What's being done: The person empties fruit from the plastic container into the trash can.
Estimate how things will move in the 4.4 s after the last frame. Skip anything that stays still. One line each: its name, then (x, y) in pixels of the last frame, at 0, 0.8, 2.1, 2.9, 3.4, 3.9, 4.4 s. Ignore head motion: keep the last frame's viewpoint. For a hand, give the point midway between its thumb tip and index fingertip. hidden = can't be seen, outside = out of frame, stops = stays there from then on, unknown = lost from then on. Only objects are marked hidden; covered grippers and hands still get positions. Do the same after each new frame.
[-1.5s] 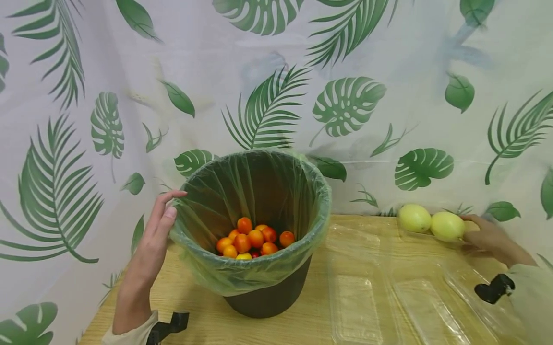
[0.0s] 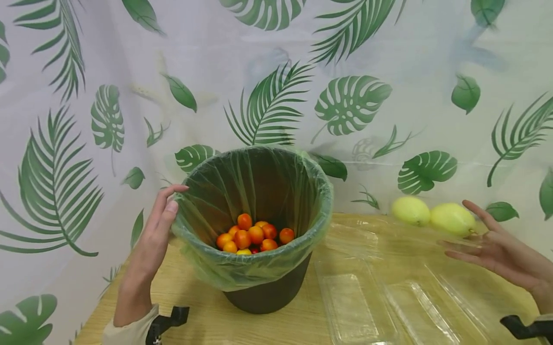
clear plastic container: (434, 226) (423, 223) (373, 166) (320, 173) (308, 174) (303, 175) (301, 178)
smaller pale yellow fruit: (410, 211) (395, 207) (342, 160) (290, 169) (280, 173) (278, 169) (276, 174)
larger pale yellow fruit: (453, 220) (447, 221) (399, 168) (340, 171) (326, 174) (319, 177) (314, 186)
right hand: (462, 215) (467, 218) (425, 171) (362, 174) (345, 180) (333, 182) (323, 188)

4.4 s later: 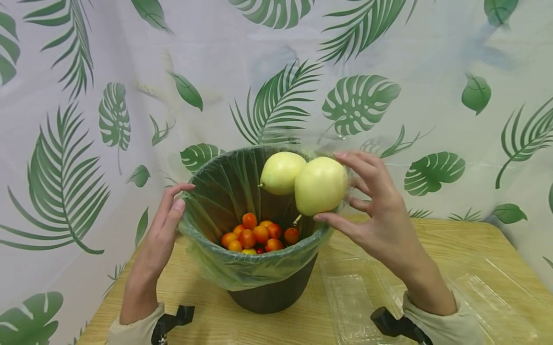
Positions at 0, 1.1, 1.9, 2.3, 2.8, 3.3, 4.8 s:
clear plastic container: (309, 177) (312, 173) (330, 170) (364, 169) (434, 174) (468, 199) hidden
smaller pale yellow fruit: (283, 173) (285, 165) (238, 233) stops
larger pale yellow fruit: (321, 186) (321, 179) (269, 243) stops
right hand: (332, 188) (333, 187) (357, 185) (405, 189) (481, 190) (496, 205) unknown

